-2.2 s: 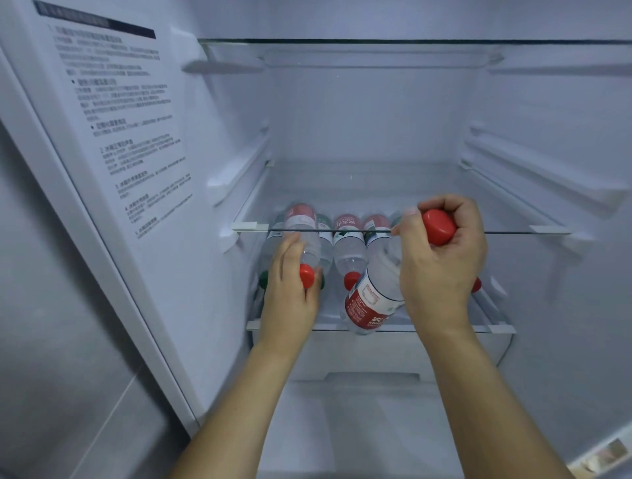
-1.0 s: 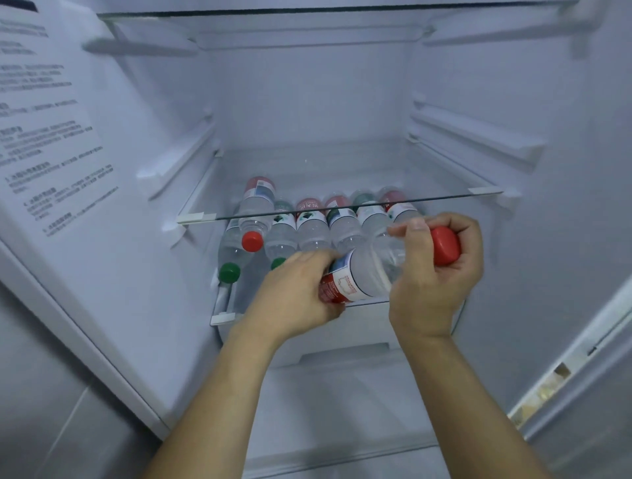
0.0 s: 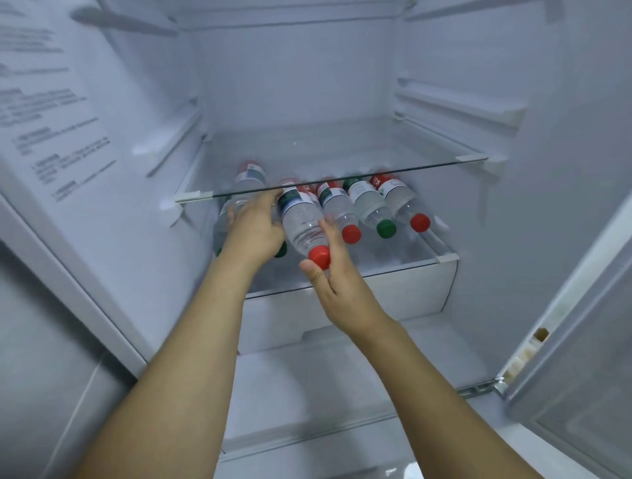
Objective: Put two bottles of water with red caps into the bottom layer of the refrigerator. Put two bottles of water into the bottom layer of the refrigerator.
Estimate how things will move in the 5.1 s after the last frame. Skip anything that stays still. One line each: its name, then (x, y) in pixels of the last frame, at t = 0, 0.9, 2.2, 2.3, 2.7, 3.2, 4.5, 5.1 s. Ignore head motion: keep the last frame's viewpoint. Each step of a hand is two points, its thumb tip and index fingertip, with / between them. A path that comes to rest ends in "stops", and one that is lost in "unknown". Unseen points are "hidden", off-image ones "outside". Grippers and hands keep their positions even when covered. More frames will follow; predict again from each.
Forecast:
red-capped water bottle: (301, 219) (287, 185) (287, 185) (287, 185) (287, 185) (287, 185) hidden hidden
left hand: (274, 216)/(281, 184) (269, 210)/(271, 191) (282, 231)/(257, 203) (281, 238)/(250, 209) (240, 293)/(201, 252) (139, 398)/(44, 319) unknown
right hand: (303, 256)/(319, 214) (288, 223)/(295, 182) (326, 245)/(336, 206) (330, 256)/(339, 214) (305, 306)/(305, 252) (227, 351)/(221, 277) unknown

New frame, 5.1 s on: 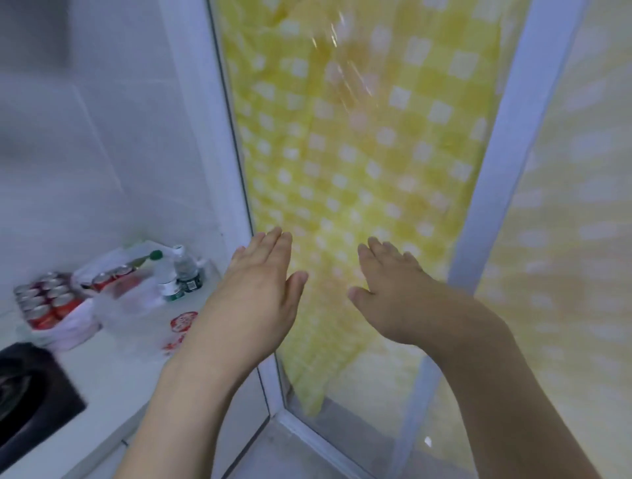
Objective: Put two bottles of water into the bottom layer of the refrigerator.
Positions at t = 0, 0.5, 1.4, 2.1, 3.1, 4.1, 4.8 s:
green-capped water bottle: (166, 277) (166, 277) (166, 277) (166, 277) (159, 269) (24, 189) outside
white-capped water bottle: (187, 270) (187, 270) (187, 270) (187, 270) (183, 269) (86, 189) outside
left hand: (301, 263)/(285, 220) (130, 276)/(117, 239) (122, 237)/(115, 224) (148, 253)/(140, 249) (162, 255)/(161, 255) (3, 140)/(7, 153) outside
right hand: (346, 278)/(359, 237) (199, 283)/(203, 250) (159, 238)/(158, 231) (169, 249)/(173, 243) (172, 258)/(176, 254) (54, 140)/(66, 147) outside

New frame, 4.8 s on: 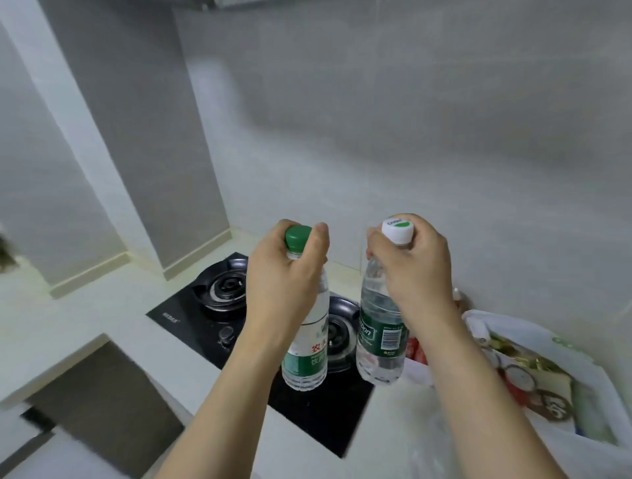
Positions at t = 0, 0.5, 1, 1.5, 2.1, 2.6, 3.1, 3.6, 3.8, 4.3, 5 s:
green-capped water bottle: (307, 326) (37, 392) outside hidden hidden hidden hidden hidden hidden hidden hidden
white-capped water bottle: (383, 316) (144, 345) outside outside hidden hidden hidden hidden hidden hidden hidden
left hand: (319, 220)/(319, 247) (14, 257)/(34, 290) outside unknown
right hand: (368, 230)/(377, 237) (101, 256)/(123, 260) outside unknown

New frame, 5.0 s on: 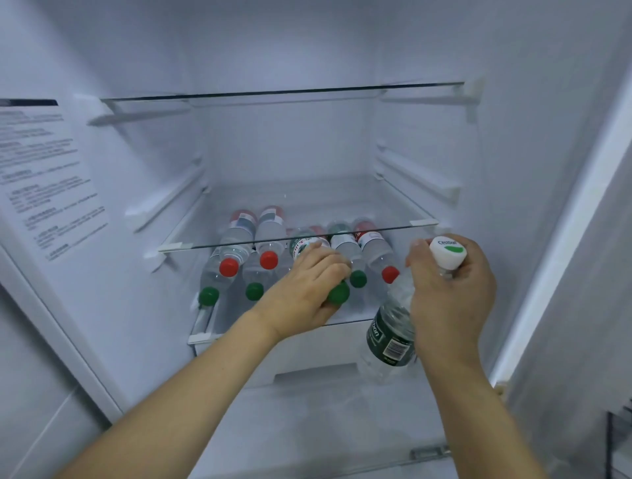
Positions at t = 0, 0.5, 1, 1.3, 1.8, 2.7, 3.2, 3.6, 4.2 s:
green-capped water bottle: (316, 260) (300, 229) stops
white-capped water bottle: (397, 321) (397, 312) (402, 290) (396, 275) (371, 266) (329, 228) stops
left hand: (337, 291)/(346, 273) (307, 256)/(320, 232) (357, 329)/(387, 273) (368, 305)/(380, 259) (332, 269)/(348, 228) (301, 277)/(306, 237) (295, 278)/(302, 234) (296, 275)/(288, 240) (269, 283)/(254, 248)
right hand: (419, 238)/(426, 245) (420, 237)/(429, 243) (427, 228)/(437, 232) (431, 233)/(437, 237) (389, 272)/(397, 268) (330, 255)/(338, 246) (328, 252)/(336, 252) (329, 270)/(351, 242) (298, 288)/(312, 249)

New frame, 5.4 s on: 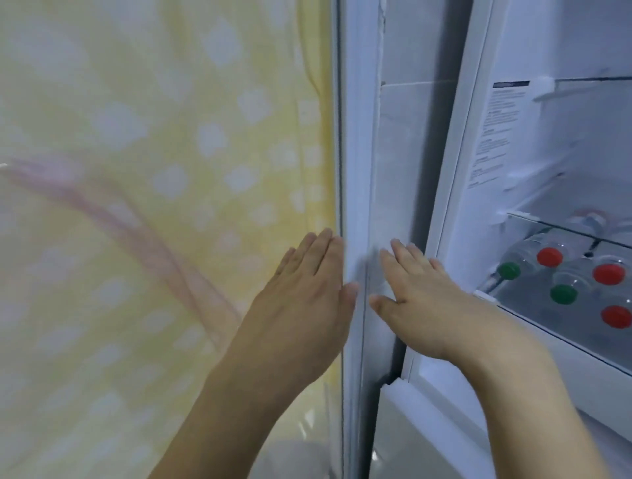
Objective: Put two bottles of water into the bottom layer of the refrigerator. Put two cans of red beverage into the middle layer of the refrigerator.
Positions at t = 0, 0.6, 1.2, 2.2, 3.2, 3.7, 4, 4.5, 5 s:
left hand: (353, 272)/(337, 218) (164, 332)/(131, 261) unknown
right hand: (370, 286)/(380, 238) (211, 336)/(218, 269) outside unknown

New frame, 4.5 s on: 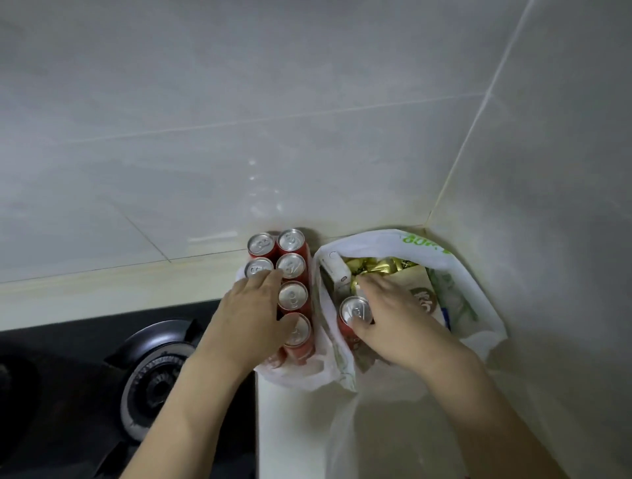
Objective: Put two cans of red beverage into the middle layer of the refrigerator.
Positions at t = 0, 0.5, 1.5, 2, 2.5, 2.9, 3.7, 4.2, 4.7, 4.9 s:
red beverage can: (274, 356) (261, 337) (236, 333) (23, 425) hidden hidden hidden hidden hidden hidden
red beverage can: (298, 338) (294, 333) (299, 325) (346, 294) (291, 459) hidden hidden hidden hidden hidden
left hand: (297, 310)/(284, 267) (274, 340)/(247, 325) (253, 346)/(226, 329) (91, 292)/(34, 223) outside unknown
right hand: (349, 309)/(354, 278) (283, 331)/(309, 307) (283, 340)/(313, 318) (304, 223)/(346, 165) unknown

